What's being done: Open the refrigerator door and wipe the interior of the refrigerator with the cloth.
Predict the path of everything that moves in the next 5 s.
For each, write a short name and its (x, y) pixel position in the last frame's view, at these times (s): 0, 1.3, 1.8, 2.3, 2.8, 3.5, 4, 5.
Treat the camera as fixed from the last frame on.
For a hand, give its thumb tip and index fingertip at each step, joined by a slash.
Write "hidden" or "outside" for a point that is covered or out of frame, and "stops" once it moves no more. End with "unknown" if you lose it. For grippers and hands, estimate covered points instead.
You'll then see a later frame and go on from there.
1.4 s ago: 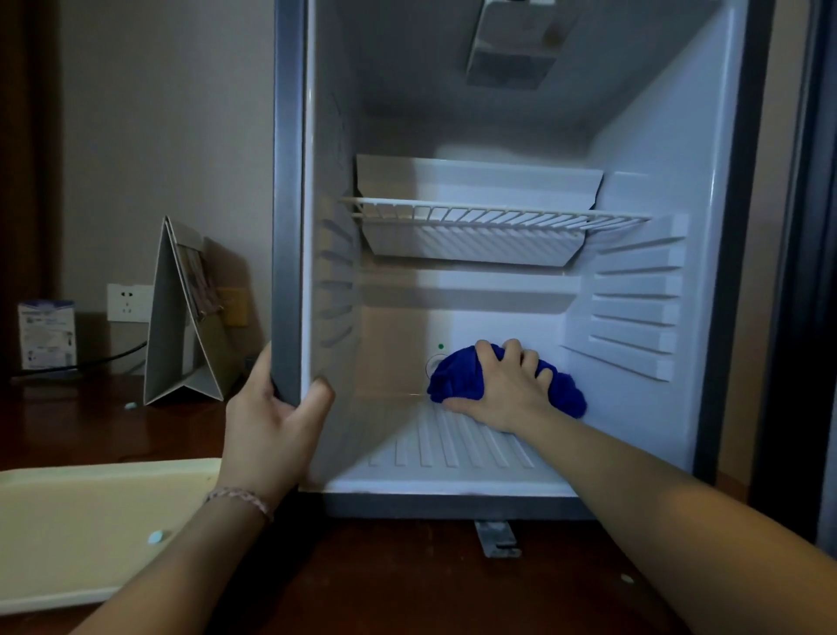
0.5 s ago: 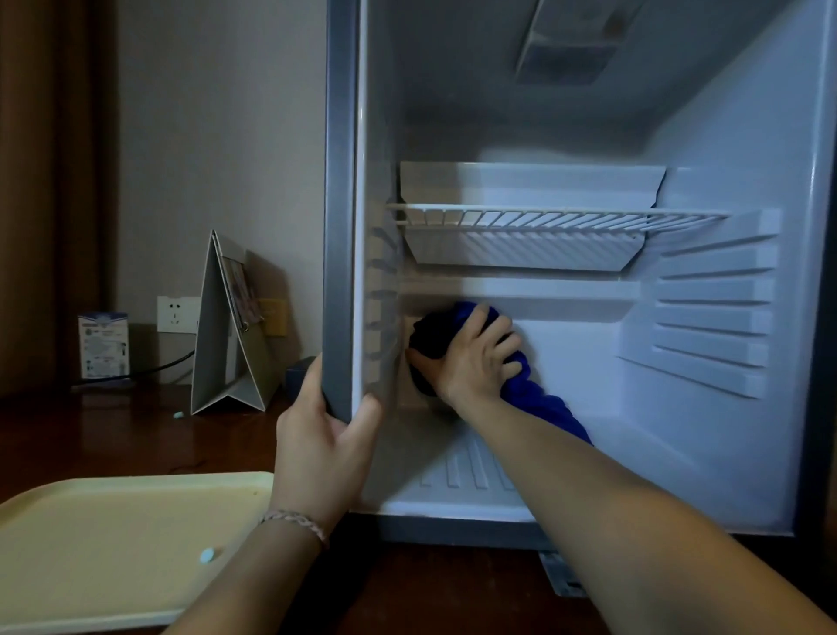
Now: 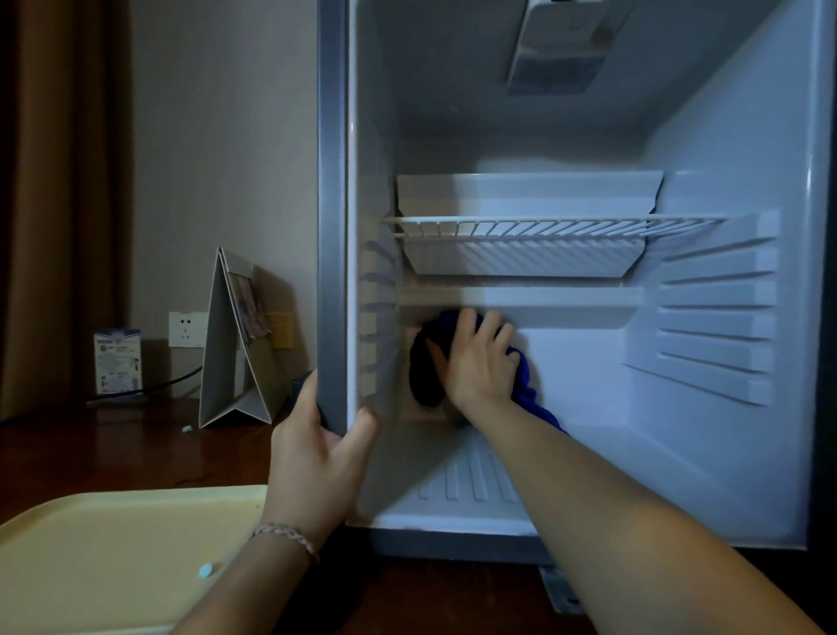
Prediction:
blue cloth: (471, 364) (560, 381) (564, 397) (482, 403) (504, 404) (468, 410) (545, 409) (464, 435)
left hand: (369, 407)/(362, 381) (383, 401)/(376, 367) (370, 405)/(366, 379) (366, 408)/(359, 375) (367, 403)/(358, 371) (366, 405)/(354, 372) (368, 404)/(354, 372) (349, 361)/(359, 372)
right hand: (436, 345)/(469, 329) (533, 356)/(561, 327) (548, 362)/(586, 351) (442, 382)/(459, 349) (471, 385)/(499, 354) (410, 413)/(419, 370) (525, 390)/(543, 366) (408, 398)/(406, 403)

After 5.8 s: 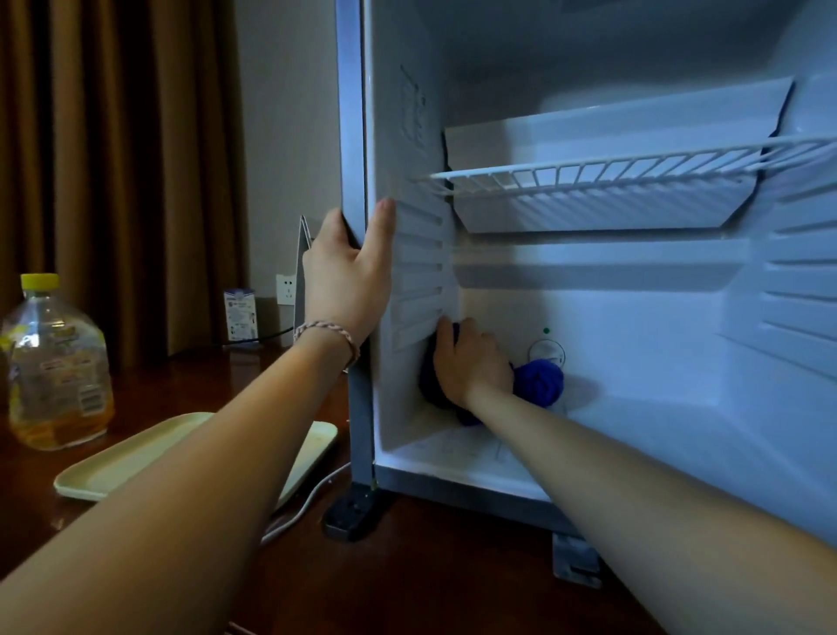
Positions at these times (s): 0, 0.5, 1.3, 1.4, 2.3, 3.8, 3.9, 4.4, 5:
blue cloth: (490, 380) (462, 406) (442, 420) (435, 427) (449, 391) (440, 392) (445, 388) (460, 375) (447, 389)
left hand: (386, 199)/(370, 241) (386, 200)/(361, 252) (384, 198)/(364, 251) (383, 197)/(364, 250) (378, 204)/(364, 256) stops
right hand: (446, 315)/(456, 335) (392, 391)/(428, 350) (398, 364)/(424, 379) (396, 358)/(420, 377) (444, 319)/(451, 340) (391, 320)/(418, 309) (412, 316)/(431, 312) (446, 308)/(455, 312) (435, 307)/(444, 315)

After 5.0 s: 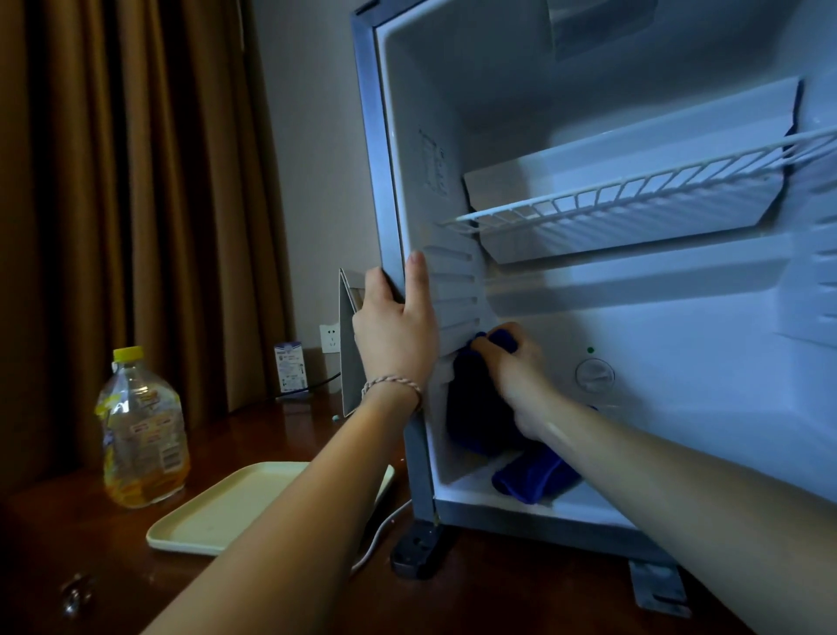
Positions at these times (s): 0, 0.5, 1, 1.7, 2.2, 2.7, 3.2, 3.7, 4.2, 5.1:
blue cloth: (497, 419) (495, 424) (514, 400) (505, 420) (490, 418) (499, 421) (518, 405) (506, 415) (510, 420) (513, 412)
right hand: (474, 339)/(484, 346) (462, 344)/(475, 353) (493, 321)/(490, 327) (484, 356)/(484, 372) (449, 336)/(460, 331) (440, 336)/(455, 331) (481, 322)/(508, 327) (454, 316)/(470, 320) (461, 327)/(469, 325) (444, 312)/(442, 312)

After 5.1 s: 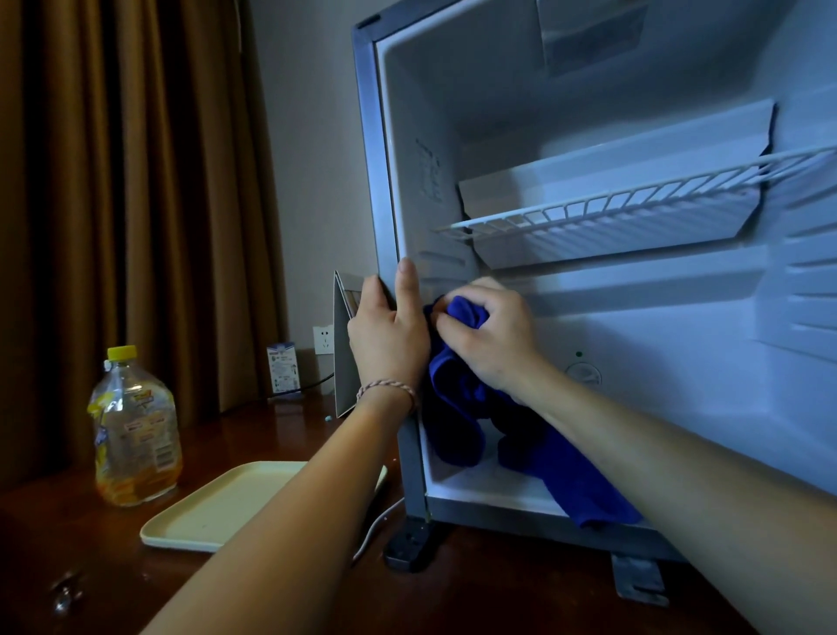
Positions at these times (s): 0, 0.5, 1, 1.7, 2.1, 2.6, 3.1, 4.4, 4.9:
blue cloth: (504, 412) (508, 395) (498, 414) (497, 397) (495, 388) (510, 375) (499, 378) (491, 365) (504, 362)
left hand: (400, 260)/(396, 311) (403, 263)/(398, 312) (385, 260)/(398, 301) (388, 264)/(400, 307) (385, 262)/(399, 305) (391, 267)/(401, 312) (389, 264)/(401, 304) (394, 237)/(402, 278) (391, 243)/(401, 282)
right hand: (438, 315)/(436, 315) (474, 303)/(475, 305) (435, 315)/(441, 311) (452, 303)/(458, 302) (431, 285)/(435, 280) (472, 284)/(478, 291) (440, 283)/(446, 282) (435, 254)/(439, 255) (470, 261)/(484, 276)

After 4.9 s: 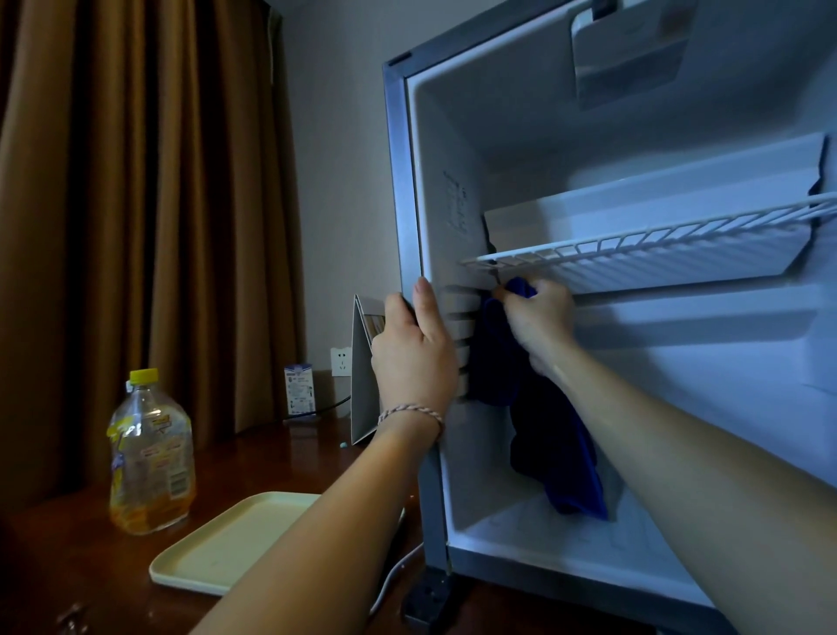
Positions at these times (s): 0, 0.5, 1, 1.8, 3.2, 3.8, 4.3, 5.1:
blue cloth: (530, 399) (521, 403) (521, 435) (521, 396) (506, 298) (510, 281) (503, 272) (578, 282)
left hand: (417, 278)/(425, 316) (415, 278)/(426, 318) (417, 277)/(428, 321) (415, 280)/(428, 315) (409, 236)/(426, 267) (409, 235)/(423, 270) (410, 235)/(419, 270) (417, 240)/(415, 280)
right hand: (494, 292)/(509, 308) (475, 292)/(491, 306) (485, 366)/(500, 362) (487, 287)/(515, 262) (441, 141)/(453, 158) (464, 152)/(468, 167) (457, 143)/(460, 153) (479, 233)/(494, 229)

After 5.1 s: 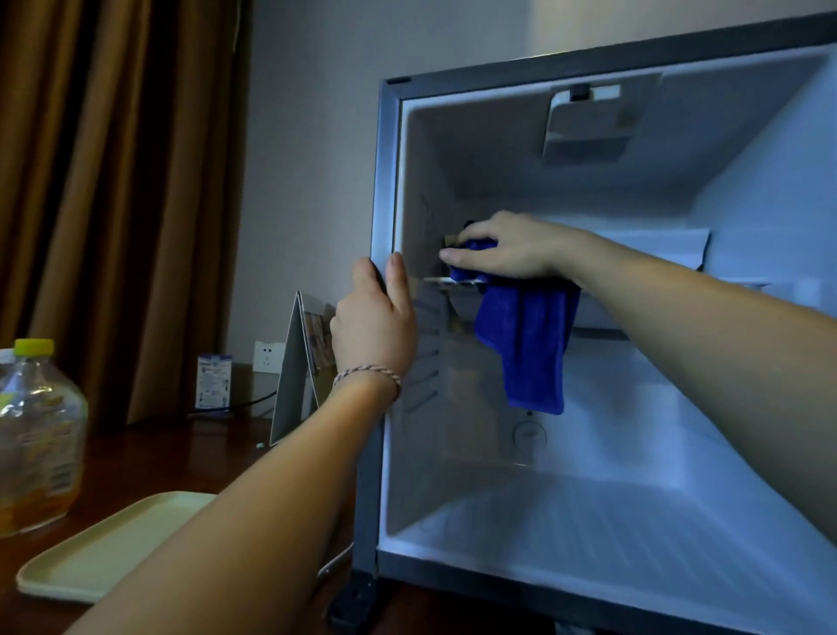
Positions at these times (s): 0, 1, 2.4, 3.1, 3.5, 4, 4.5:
blue cloth: (523, 314) (652, 310) (660, 311) (646, 320) (651, 325) (560, 269) (500, 255)
left hand: (392, 252)/(382, 289) (408, 268)/(382, 290) (410, 276)/(370, 226) (490, 299)/(461, 283) (457, 252)/(409, 182) (419, 252)/(371, 180) (419, 255)/(378, 183)
right hand: (446, 256)/(456, 254) (601, 254)/(600, 256) (585, 263)/(599, 258) (580, 256)/(599, 246) (571, 290)/(575, 265) (517, 244)/(525, 220) (451, 255)/(447, 214)

